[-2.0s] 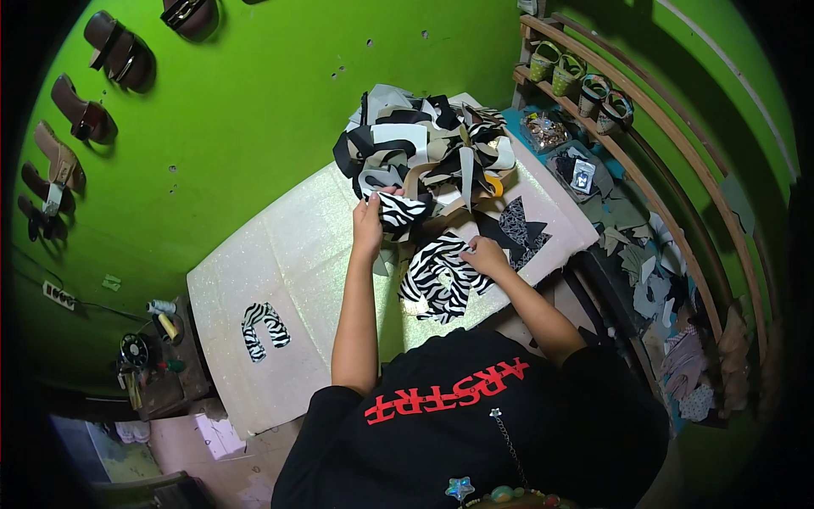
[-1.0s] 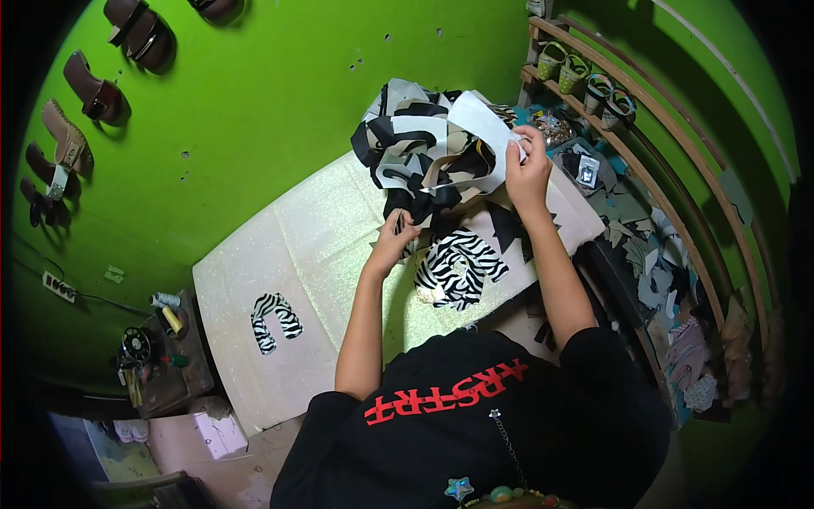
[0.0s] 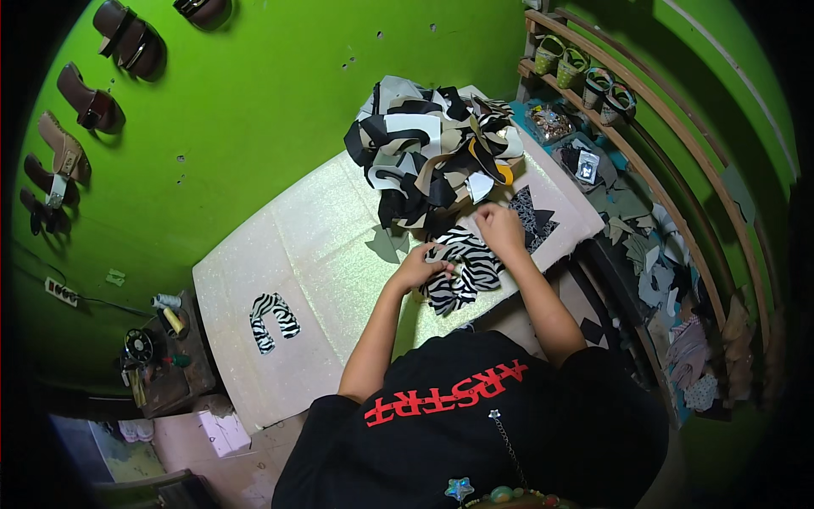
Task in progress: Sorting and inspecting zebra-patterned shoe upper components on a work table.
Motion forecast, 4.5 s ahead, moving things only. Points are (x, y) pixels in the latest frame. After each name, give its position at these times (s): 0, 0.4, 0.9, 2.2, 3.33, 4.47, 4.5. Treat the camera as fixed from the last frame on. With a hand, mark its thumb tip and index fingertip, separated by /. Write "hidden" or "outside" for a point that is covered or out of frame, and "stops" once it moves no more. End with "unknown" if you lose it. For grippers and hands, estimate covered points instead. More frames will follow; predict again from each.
small zebra-print piece with white backing: (480, 186) (479, 178) (445, 183) (347, 243) (383, 235) stops
left hand: (446, 264)/(448, 252) (424, 241)/(410, 236) (447, 215)/(442, 194) (337, 247)/(338, 247) (447, 175)/(441, 156) (429, 151)/(425, 139) (429, 150)/(425, 138)
right hand: (481, 221)/(481, 215) (483, 183)/(490, 164) (447, 192)/(445, 189) (387, 250)/(391, 234) (466, 154)/(468, 148) (463, 171)/(453, 165) (462, 171)/(453, 165)

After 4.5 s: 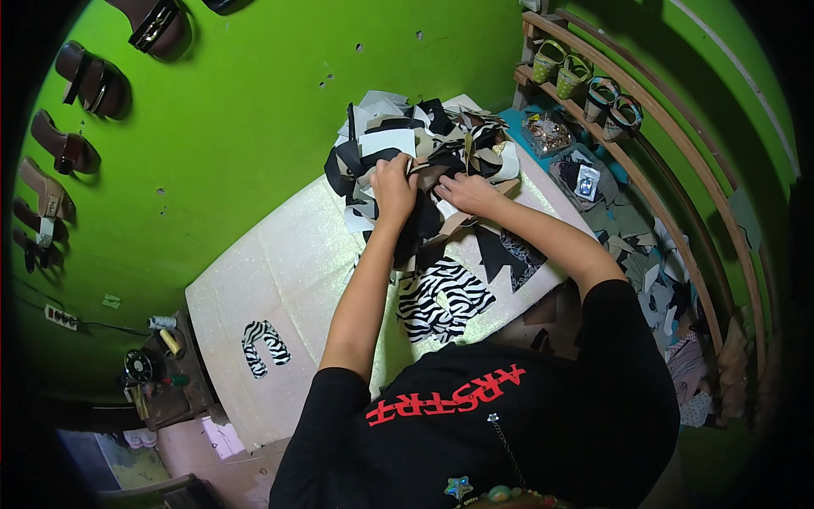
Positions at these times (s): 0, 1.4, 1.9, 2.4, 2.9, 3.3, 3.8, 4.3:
zebra-print shoe upper with grey backing: hidden (457, 199) (503, 228) (475, 264) (453, 268) (458, 277) (451, 292) (433, 292)
left hand: (415, 177)/(410, 164) (416, 173)/(409, 168) (410, 173)/(405, 169) (407, 192)/(408, 193) (398, 296)/(426, 276) (435, 317)/(438, 283) (397, 298)/(396, 272) (403, 291)/(397, 289)
right hand: (452, 195)/(442, 189) (474, 200)/(468, 197) (539, 220)/(534, 219) (519, 191)/(518, 189) (487, 217)/(488, 208) (512, 235)/(486, 240) (513, 242)/(475, 254) (481, 246)/(473, 271)

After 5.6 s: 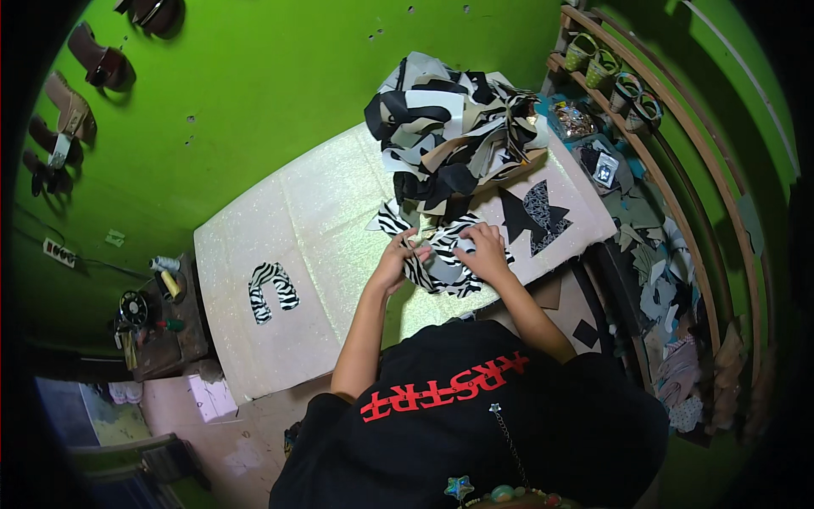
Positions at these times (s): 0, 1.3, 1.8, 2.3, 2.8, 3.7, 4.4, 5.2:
zebra-print U-shaped shoe upper: hidden hidden hidden (453, 258) (440, 262) (406, 240) (287, 277) (268, 281)
zebra-print shoe upper with grey backing: (450, 258) (476, 243) stops
small zebra-print scrap: (417, 268) (339, 297) hidden hidden hidden hidden hidden hidden
left hand: (412, 254)/(417, 232) (335, 277)/(335, 278) (381, 268)/(381, 267) (417, 269)/(424, 260) (438, 258)/(423, 243) (390, 222)/(382, 221) (282, 291)/(288, 294) (264, 299)/(263, 303)
right hand: (459, 254)/(464, 237) (428, 258)/(446, 236) (438, 257)/(455, 249) (438, 261)/(447, 249) (457, 264)/(466, 252) (445, 267)/(455, 259) (318, 266)/(320, 261) (293, 268)/(300, 270)

